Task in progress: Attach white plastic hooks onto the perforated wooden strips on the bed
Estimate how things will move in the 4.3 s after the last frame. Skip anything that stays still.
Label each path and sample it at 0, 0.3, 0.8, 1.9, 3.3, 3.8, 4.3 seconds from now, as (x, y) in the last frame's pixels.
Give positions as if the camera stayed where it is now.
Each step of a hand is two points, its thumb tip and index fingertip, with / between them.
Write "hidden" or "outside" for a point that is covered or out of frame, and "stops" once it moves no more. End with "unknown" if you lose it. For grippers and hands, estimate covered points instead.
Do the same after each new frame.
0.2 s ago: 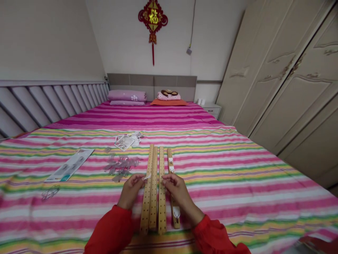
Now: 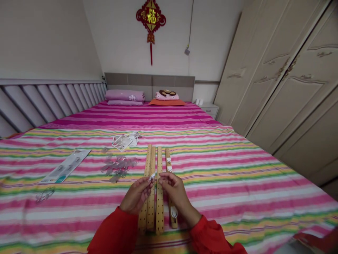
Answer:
white plastic hook: (153, 176) (159, 177) (162, 178) (170, 157) (168, 153) stops
left hand: (152, 180)/(151, 179) (157, 179)/(155, 179) (161, 178)/(155, 180) (170, 158)/(167, 157) (164, 155)/(168, 153) (165, 158)/(167, 155) (166, 158)/(168, 156)
right hand: (160, 180)/(160, 175) (164, 176)/(163, 173) (163, 182)/(165, 172) (172, 156)/(172, 156) unknown

